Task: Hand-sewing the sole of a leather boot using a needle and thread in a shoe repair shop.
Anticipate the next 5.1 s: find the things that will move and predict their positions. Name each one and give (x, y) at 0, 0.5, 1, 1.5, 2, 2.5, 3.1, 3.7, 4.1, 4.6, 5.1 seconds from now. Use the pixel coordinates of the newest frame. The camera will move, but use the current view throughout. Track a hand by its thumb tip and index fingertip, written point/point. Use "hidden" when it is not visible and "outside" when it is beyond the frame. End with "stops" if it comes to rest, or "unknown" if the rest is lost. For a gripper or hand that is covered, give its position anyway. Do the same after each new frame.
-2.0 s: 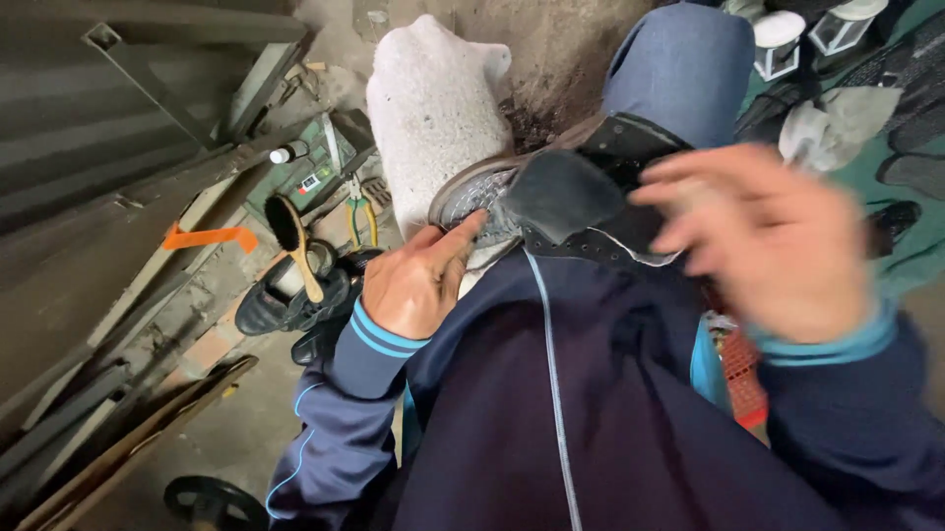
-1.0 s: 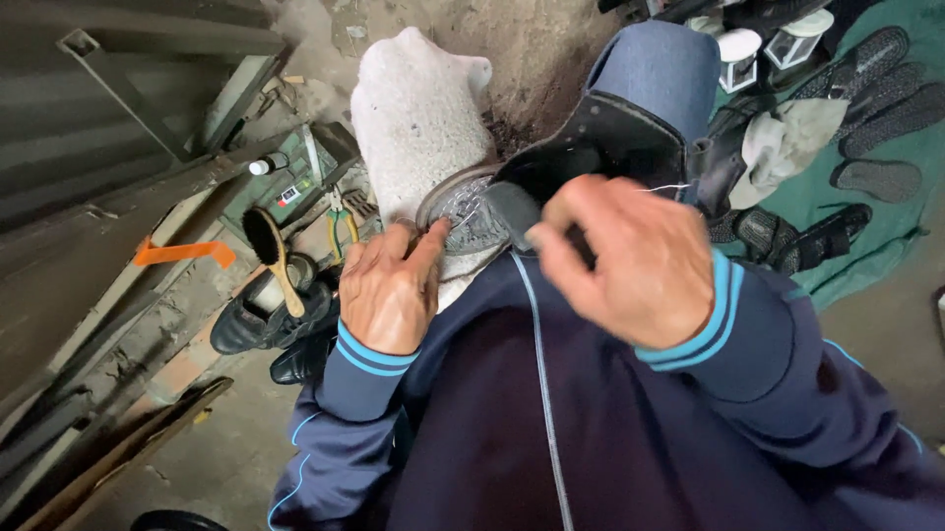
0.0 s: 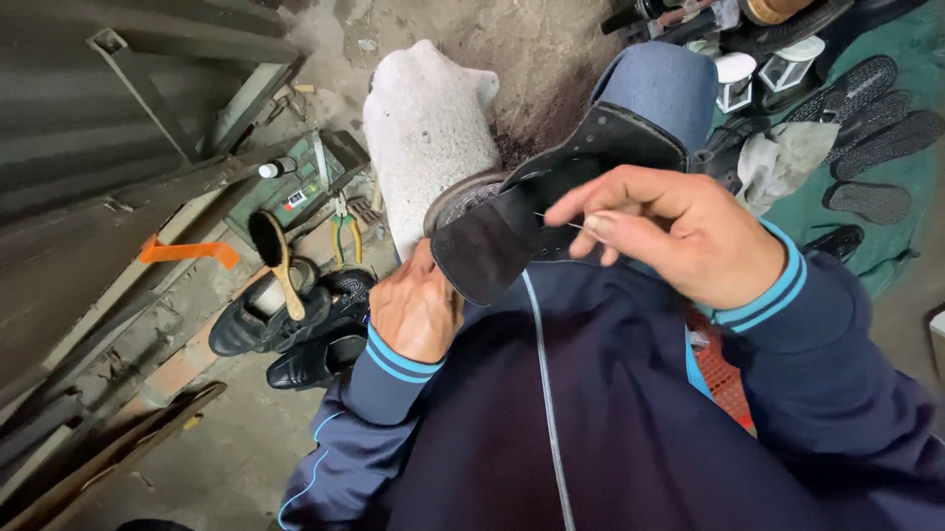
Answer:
black leather boot: (549, 199) (534, 213) (528, 204) (517, 205) (523, 196) (523, 199) (537, 208) (523, 214) (549, 191) (552, 185) (534, 208)
stitching awl: hidden hidden (458, 209) hidden hidden hidden hidden hidden hidden (346, 304) (402, 244)
white thread: (567, 223) hidden hidden hidden hidden hidden hidden hidden (606, 206) (384, 272) (452, 196)
left hand: (457, 273)/(454, 274) (471, 263)/(470, 241) (461, 255)/(462, 237) (458, 251)/(453, 233) (458, 249)/(450, 214) (444, 243)/(449, 193) (464, 231)/(453, 205) (429, 240)/(402, 211) (438, 254)/(427, 236) (343, 317)/(334, 310) (435, 239)/(406, 214)
right hand: (591, 214)/(574, 227) (530, 200)/(520, 188) (519, 214)/(511, 190) (515, 214)/(510, 188) (506, 209)/(494, 187) (519, 203)/(508, 179) (535, 209)/(525, 182) (529, 229)/(487, 179) (482, 232)/(470, 184) (484, 230)/(470, 183) (492, 210)/(487, 191)

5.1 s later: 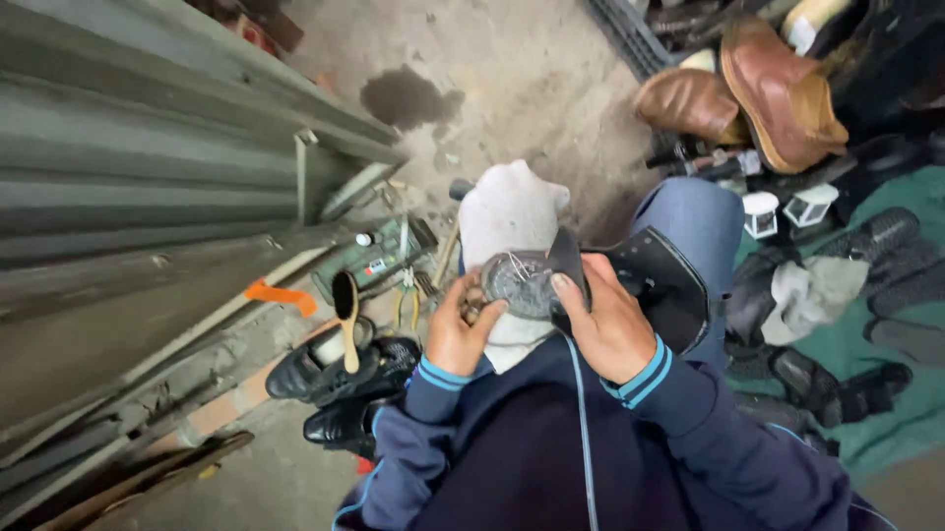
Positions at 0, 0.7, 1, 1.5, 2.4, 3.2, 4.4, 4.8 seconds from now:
stitching awl: (472, 302) (498, 284) (506, 293) (473, 316) (483, 306) (491, 325) (480, 257) (482, 261)
white thread: (520, 268) (527, 268) (536, 273) (522, 284) (539, 276) (523, 284) (523, 272) (635, 313)
left hand: (501, 301)/(479, 279) (510, 280)/(516, 261) (517, 289)/(515, 288) (490, 304)/(493, 306) (508, 303)/(503, 289) (517, 312)/(505, 336) (503, 260)/(500, 255) (504, 263)/(487, 266)
right hand: (559, 275)/(553, 263) (577, 263)/(573, 255) (576, 257)/(579, 255) (565, 271)/(582, 256) (697, 327)/(704, 313) (533, 286)/(538, 270) (649, 315)/(662, 302) (660, 315)/(676, 330)

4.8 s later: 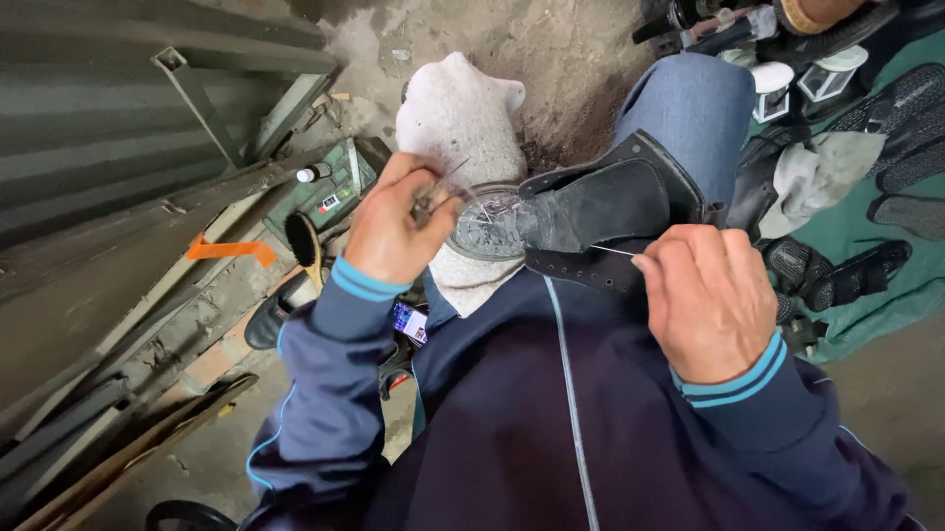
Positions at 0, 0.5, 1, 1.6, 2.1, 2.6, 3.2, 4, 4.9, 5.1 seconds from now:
black leather boot: (576, 217) (576, 217) (576, 217) (572, 223) (569, 229) (570, 240) (558, 217) (548, 231) (554, 225) (552, 222)
stitching awl: (427, 204) (355, 311) (450, 273) (467, 269) (473, 265) (474, 263) (430, 274) (417, 275) (415, 261) (427, 243)
white thread: (613, 251) (728, 233) (702, 294) (692, 289) (699, 296) (708, 265) (677, 192) (696, 252) stops
left hand: (453, 204)/(434, 209) (351, 309)/(364, 330) (477, 262)/(462, 251) (485, 253)/(480, 262) (485, 254)/(480, 253) (483, 253)/(479, 254) (460, 249)/(436, 245) (441, 247)/(425, 242) (451, 233)/(416, 190) (460, 221)/(436, 175)

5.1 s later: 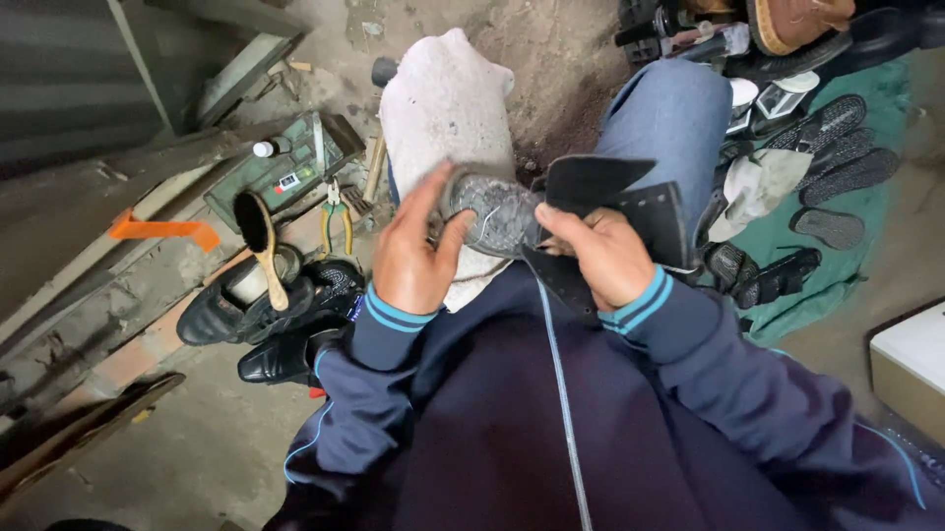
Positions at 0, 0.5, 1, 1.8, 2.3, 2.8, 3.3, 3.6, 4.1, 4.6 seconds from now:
stitching awl: (433, 233) (436, 230) (442, 232) (501, 231) (498, 233) (499, 231) (505, 214) (507, 208) hidden hidden
white thread: (676, 267) (676, 267) (676, 267) (676, 267) (676, 267) (676, 267) (676, 267) (676, 267) (676, 267) (583, 246)
left hand: (470, 211)/(448, 160) (474, 213)/(451, 164) (480, 217)/(456, 168) (483, 273)/(494, 246) (474, 276)/(490, 247) (478, 273)/(493, 243) (473, 256)/(498, 221) (480, 249)/(502, 213) (466, 232)/(491, 218) (494, 231)/(472, 225)
right hand: (525, 209)/(541, 231) (516, 194)/(529, 196) (495, 201)/(508, 191) (531, 193)/(529, 195) (529, 191)/(529, 198) (526, 204)/(527, 194) (515, 200)/(517, 189) (516, 201)/(523, 182) (574, 247)/(567, 233) (645, 244)/(629, 259)

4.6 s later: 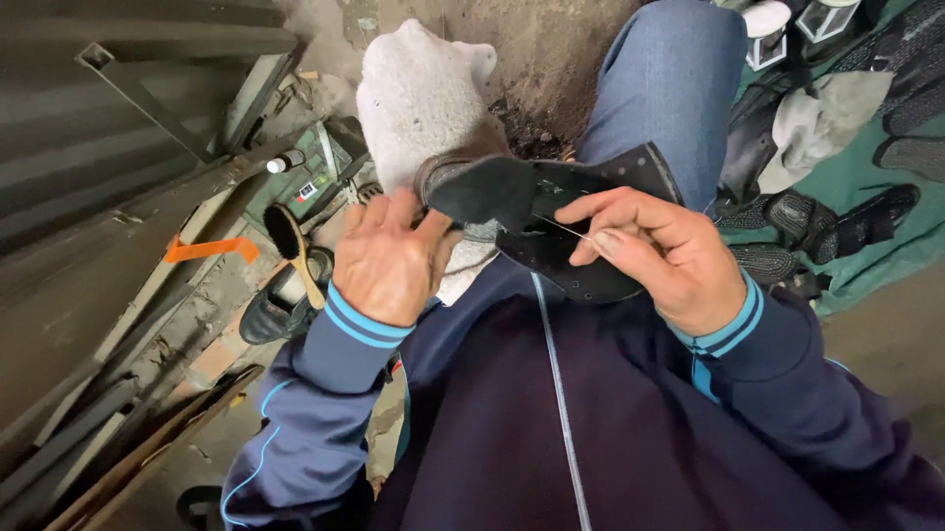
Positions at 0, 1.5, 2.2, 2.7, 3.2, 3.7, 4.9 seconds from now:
black leather boot: (549, 211) (537, 225) (540, 219) (544, 200) (551, 194) (565, 181) (553, 163)
stitching awl: hidden hidden hidden hidden hidden (379, 209) (435, 230)
white thread: (569, 230) (700, 228) (698, 229) (681, 229) (687, 227) (423, 189) (462, 197)
left hand: (461, 230)/(441, 226) (433, 226)/(435, 239) (443, 217)/(446, 237) (456, 204)/(449, 207) (474, 199)/(432, 200) (430, 215)/(361, 232) (452, 223)/(451, 249)
right hand: (601, 233)/(588, 250) (531, 224)/(515, 219) (519, 229)/(503, 224) (549, 194)/(534, 191) (549, 191)/(534, 189) (532, 215)/(532, 177) (485, 195)/(477, 130)

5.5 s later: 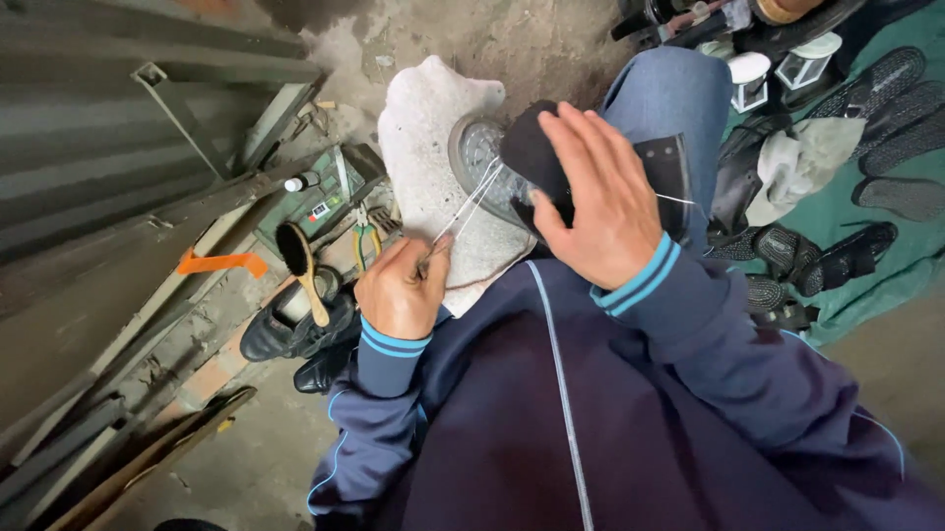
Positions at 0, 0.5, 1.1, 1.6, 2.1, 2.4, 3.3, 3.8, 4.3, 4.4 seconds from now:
stitching awl: (427, 260) (447, 234) (451, 238) (411, 261) (371, 282) (363, 270) (472, 219) (465, 226) (433, 228) (431, 226)
white thread: (472, 199) (476, 184) (478, 185) (676, 189) (580, 179) (563, 198) (630, 169) (638, 181) (486, 162) (488, 162)
left hand: (444, 238)/(429, 269) (463, 212)/(455, 205) (467, 229)/(446, 212) (421, 258)/(429, 267) (374, 288)/(381, 281) (393, 246)/(382, 224) (467, 206)/(485, 183) (467, 217)/(484, 187) (440, 213)/(444, 185) (440, 208)/(447, 180)
right hand: (536, 197)/(543, 120) (594, 201)/(595, 167) (581, 206)/(585, 207) (798, 210)/(813, 206) (595, 197)/(595, 166) (579, 211)/(580, 204) (608, 191)/(600, 204) (553, 220)/(569, 187) (545, 168)/(551, 195) (551, 170)/(549, 187)

